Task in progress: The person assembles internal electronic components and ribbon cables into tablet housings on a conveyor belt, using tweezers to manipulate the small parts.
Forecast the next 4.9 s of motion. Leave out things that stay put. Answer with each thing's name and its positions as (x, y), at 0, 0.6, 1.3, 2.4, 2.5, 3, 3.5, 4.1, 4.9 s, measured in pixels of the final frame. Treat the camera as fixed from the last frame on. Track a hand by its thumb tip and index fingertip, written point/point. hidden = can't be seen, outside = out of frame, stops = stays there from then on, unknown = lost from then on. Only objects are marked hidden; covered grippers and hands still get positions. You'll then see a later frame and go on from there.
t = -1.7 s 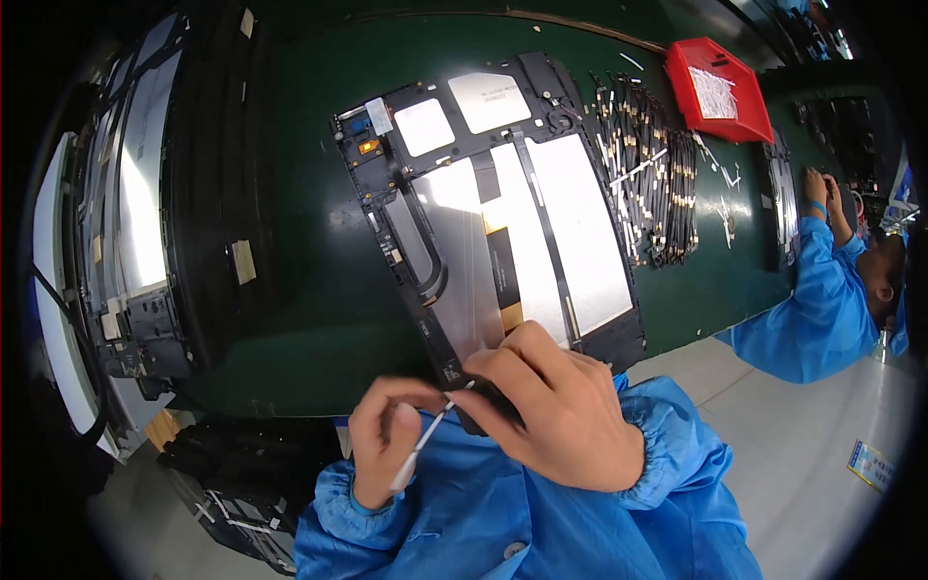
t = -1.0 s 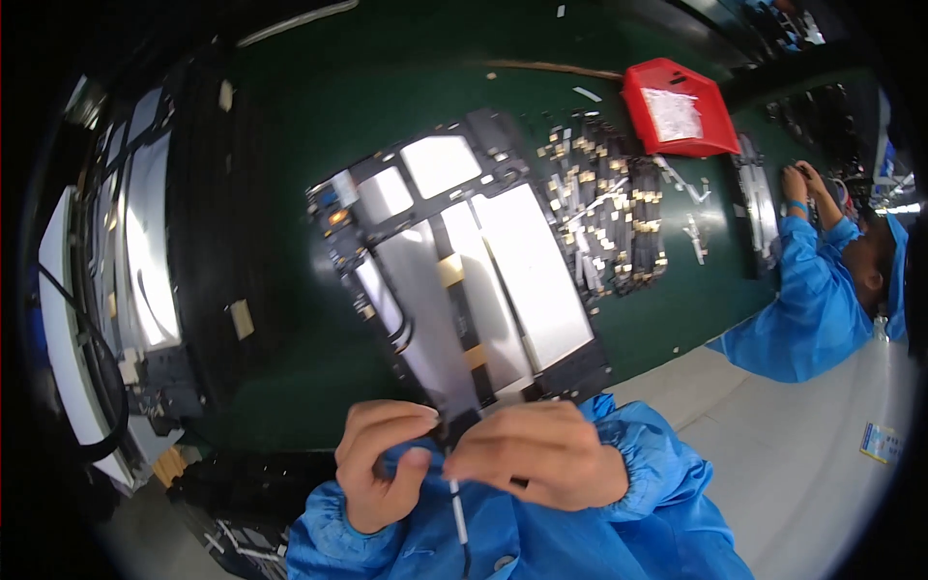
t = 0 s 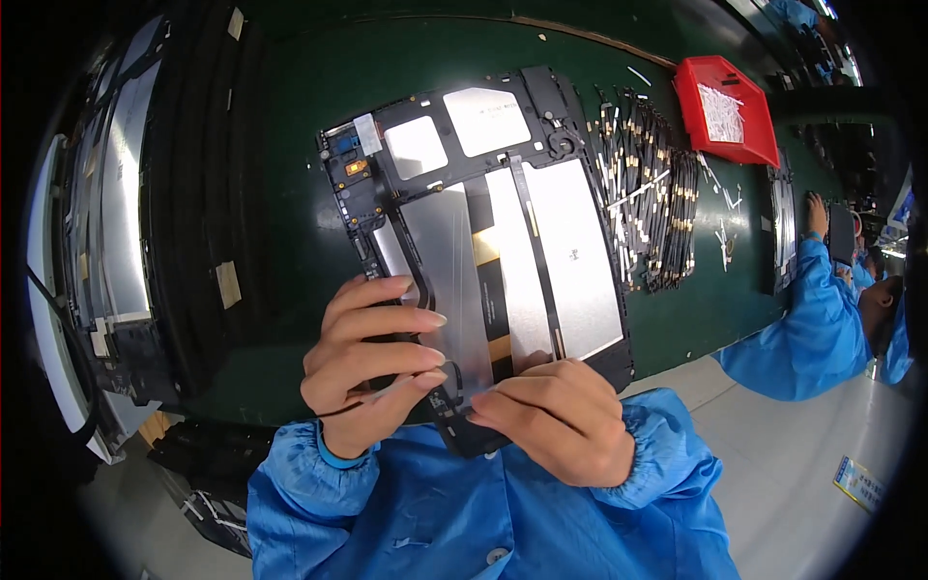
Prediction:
black and silver tablet housing: (481, 249) (481, 249) (481, 249) (481, 249) (481, 249) (481, 249) (483, 252) outside outside
thin black ribbon cable: (389, 391) (398, 376) (458, 322) (456, 299) (455, 300) (447, 293) (434, 304) outside hidden
left hand: (448, 369)/(431, 355) (446, 364)/(433, 353) (455, 322)/(454, 312) (449, 389)/(444, 285) (443, 373)/(442, 269) (393, 352)/(382, 223) (375, 391)/(339, 262) (375, 348)/(359, 275) (374, 330)/(366, 297)
right hand: (496, 425)/(488, 402) (490, 425)/(473, 399) (484, 424)/(472, 404) (486, 445)/(486, 400) (472, 456)/(482, 381) (462, 473)/(468, 371) (589, 345)/(606, 264) outside outside

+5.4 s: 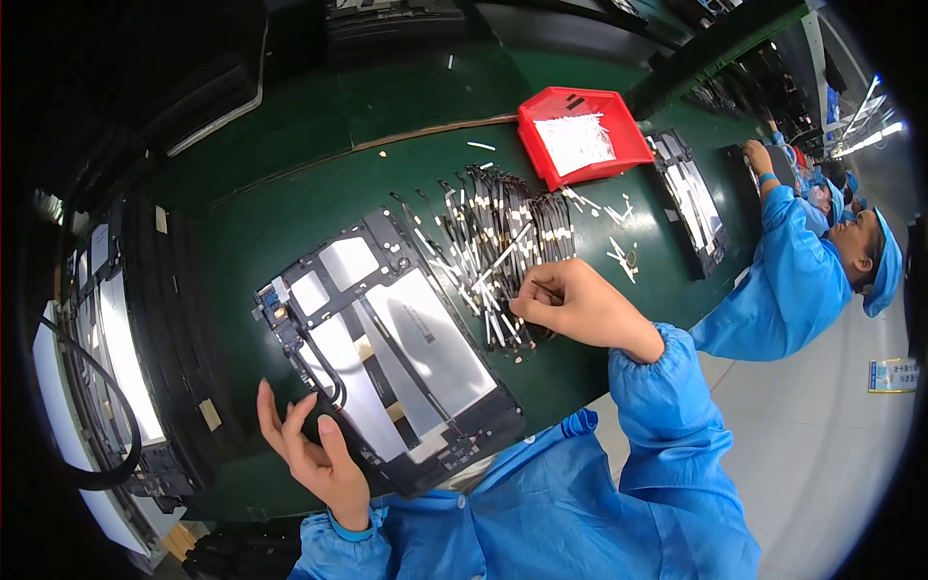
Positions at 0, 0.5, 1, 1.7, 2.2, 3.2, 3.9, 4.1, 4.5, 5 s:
thin black ribbon cable: hidden hidden (538, 342) (530, 348) (530, 293) (528, 295) (460, 393) (410, 375) (402, 375) (375, 371)
black tweezers: (548, 291) (577, 302) (590, 313) (567, 357) (601, 282) (578, 300) (447, 445) (405, 449) stops
left hand: (319, 421)/(310, 396) (327, 440)/(316, 416) (555, 377)/(559, 375) (516, 475)/(522, 477) (490, 465)/(495, 449) (379, 502)/(377, 484) (363, 508)/(384, 495) (364, 472)/(360, 459) (370, 457)/(352, 439) (356, 457)/(335, 430)
right hand: (520, 311)/(531, 312) (540, 305)/(542, 315) (549, 314)/(546, 320) (540, 354)/(549, 352) (551, 279)/(557, 287) (532, 308)/(534, 310) (417, 447)/(418, 438) (399, 457)/(397, 443) stops

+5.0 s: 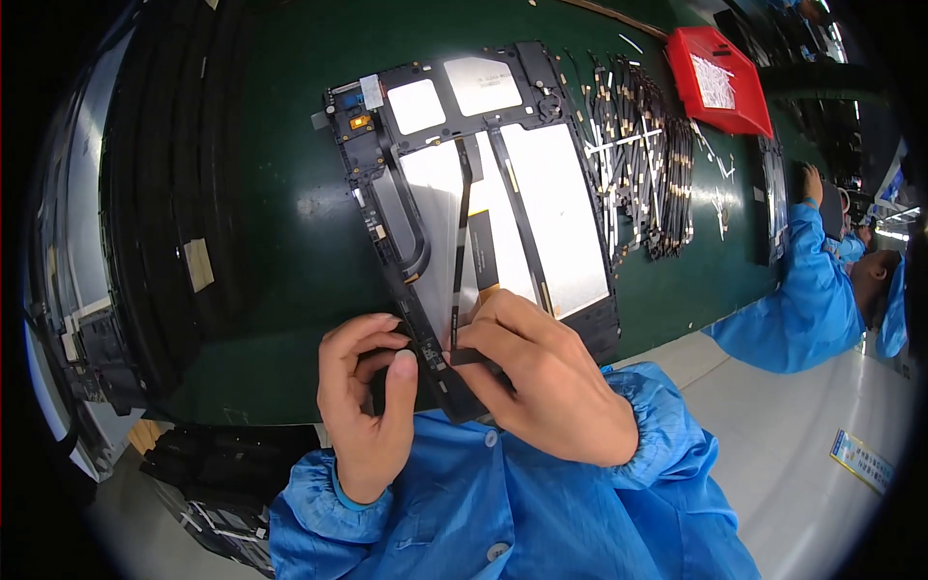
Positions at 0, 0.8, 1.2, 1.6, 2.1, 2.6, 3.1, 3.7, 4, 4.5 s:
thin black ribbon cable: (461, 244) (420, 447) (437, 396) (473, 458) (370, 363) (387, 324) (402, 317) (452, 281) stops
black tweezers: (473, 358) (475, 374) (509, 391) (548, 445) (532, 392) (517, 349) (517, 359) hidden hidden hidden
left hand: (401, 358)/(381, 317) (414, 404)/(398, 367) (426, 405)/(424, 387) (453, 399)/(468, 374) (435, 343)/(429, 336) (438, 317)/(431, 304) (444, 305)/(443, 295) (452, 254)/(452, 251) (454, 256)/(453, 251) (447, 265)/(454, 261)
right hand: (472, 367)/(465, 343) (442, 378)/(451, 349) (466, 407)/(454, 384) (514, 425)/(501, 418) (744, 136)/(736, 109) (494, 374)/(471, 343) (492, 373)/(470, 351) (496, 379)/(471, 350) (495, 379)/(474, 352) (486, 371)/(475, 350)

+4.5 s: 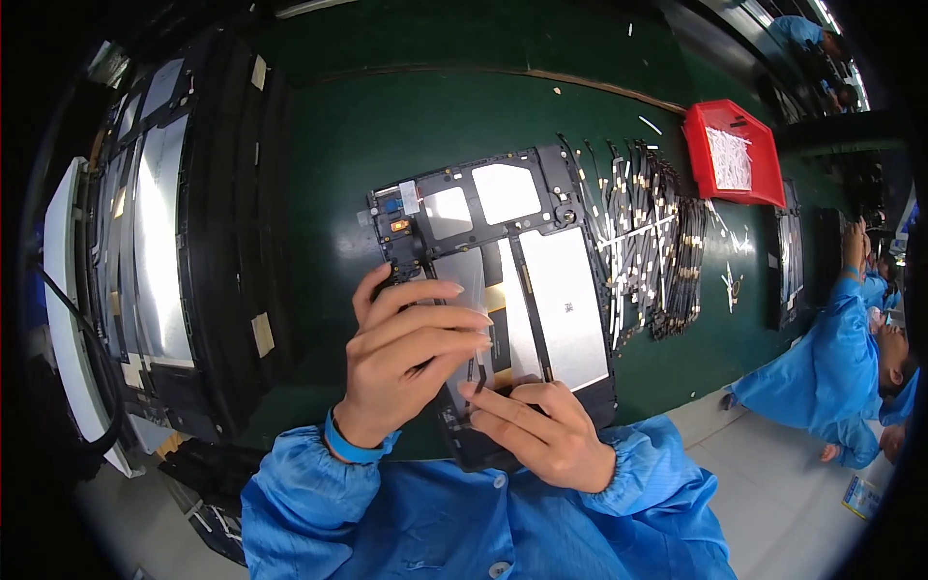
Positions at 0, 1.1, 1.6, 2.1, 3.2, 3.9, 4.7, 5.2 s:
black and silver tablet housing: (493, 297) (493, 297) (493, 297) (495, 304) outside outside stops
black and silver tablet housing: (789, 261) (789, 261) (789, 261) (789, 261) (789, 261) (789, 261) (755, 230) (750, 277)
thin black ribbon cable: (473, 355) (471, 331) (470, 320) (470, 326) outside outside hidden hidden
left hand: (470, 343)/(476, 342) (482, 390)/(468, 307) (457, 339)/(468, 280) (449, 421)/(417, 371) (505, 163)/(493, 119) (510, 171)/(510, 144) (733, 360)/(742, 328) (765, 291)/(734, 265)
right hand: (497, 431)/(488, 414) (499, 446)/(497, 407) (471, 487)/(476, 414) (582, 374)/(625, 322) outside outside (796, 256)/(788, 260) (783, 308)/(778, 314)

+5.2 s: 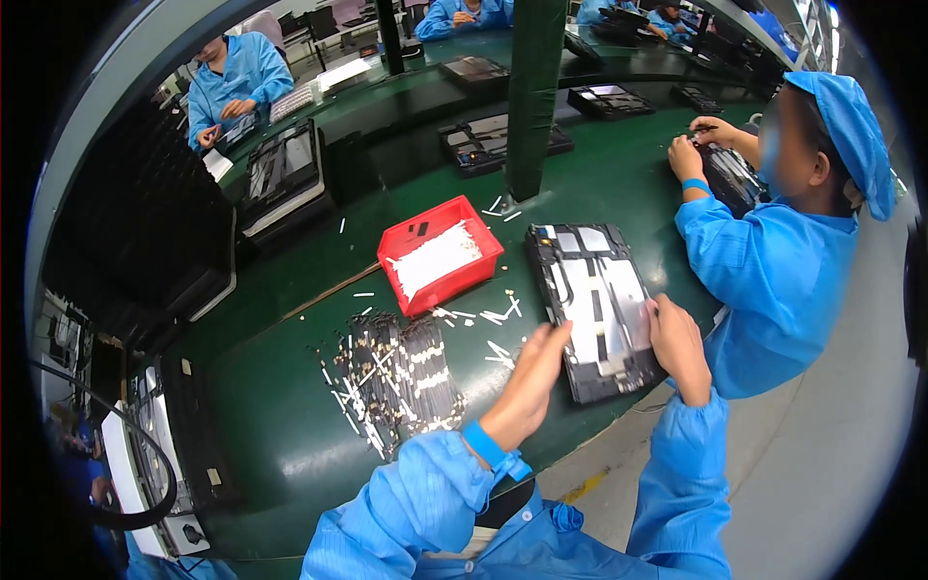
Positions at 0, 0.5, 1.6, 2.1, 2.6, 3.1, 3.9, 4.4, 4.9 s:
black and silver tablet housing: (599, 309) (551, 379) (322, 446) stops
thin black ribbon cable: hidden hidden (424, 406) (347, 492) (331, 465) (326, 460) (309, 462) (300, 556) (324, 537)
black tweezers: hidden hidden (441, 405) (355, 504) (337, 515) (338, 514) (331, 514) (321, 529) (330, 535)
left hand: (571, 326)/(555, 319) (497, 478)/(442, 412) (317, 539)/(301, 509) (332, 558)/(325, 525) (310, 538)/(309, 527) (326, 523)/(310, 507) (325, 521)/(312, 507) (319, 520)/(303, 504) (337, 547)/(335, 536)
right hand: (652, 305)/(659, 314) (679, 397)/(663, 394) (418, 413)/(432, 423) (340, 511)/(341, 503) (331, 515)/(329, 509) (334, 516)/(327, 505) (329, 516)/(327, 508) (317, 535)/(311, 525) (320, 538)/(310, 526)

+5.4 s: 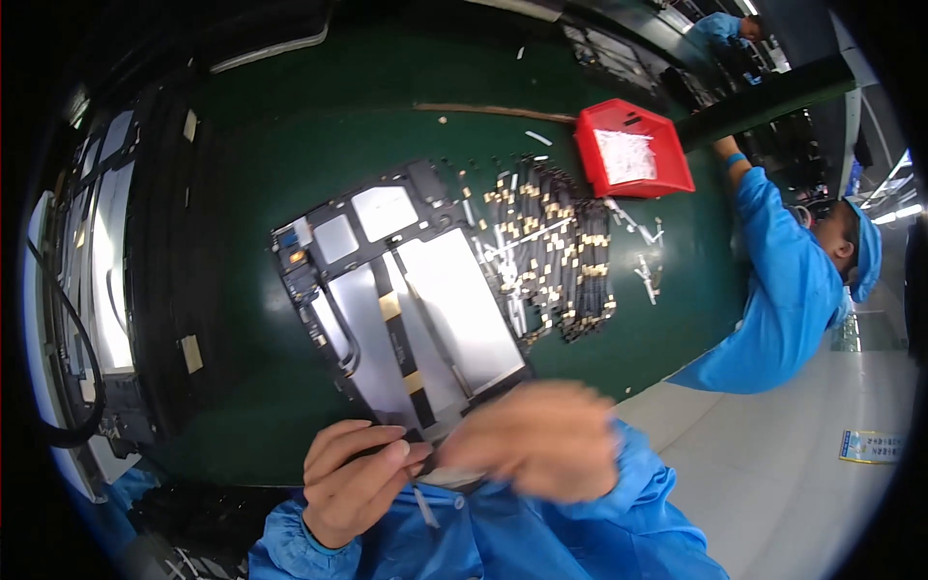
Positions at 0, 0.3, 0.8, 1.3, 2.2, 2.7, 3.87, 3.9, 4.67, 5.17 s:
thin black ribbon cable: (422, 500) (354, 473) (342, 401) (364, 393) (389, 329) (387, 329) (387, 355) (386, 355) (388, 345) (383, 344)
black tweezers: (640, 271) (699, 185) hidden hidden hidden hidden (425, 332) (426, 337) (407, 316) hidden
left hand: (406, 459)/(402, 439) (390, 428)/(380, 423) (383, 394)/(372, 384) (385, 389)/(377, 382) (396, 358)/(365, 301) (405, 421)/(383, 334) (408, 445)/(390, 394) (409, 446)/(390, 393) (420, 449)/(390, 376) (350, 380)/(293, 310)
right hand: (490, 443)/(463, 439) (677, 169)/(683, 152) (434, 441)/(416, 421) (445, 443)/(420, 419) (442, 444)/(422, 424) (418, 456)/(413, 399) (396, 354)/(377, 326) (400, 352)/(380, 328) (401, 323)/(387, 296) (521, 346)/(534, 317)

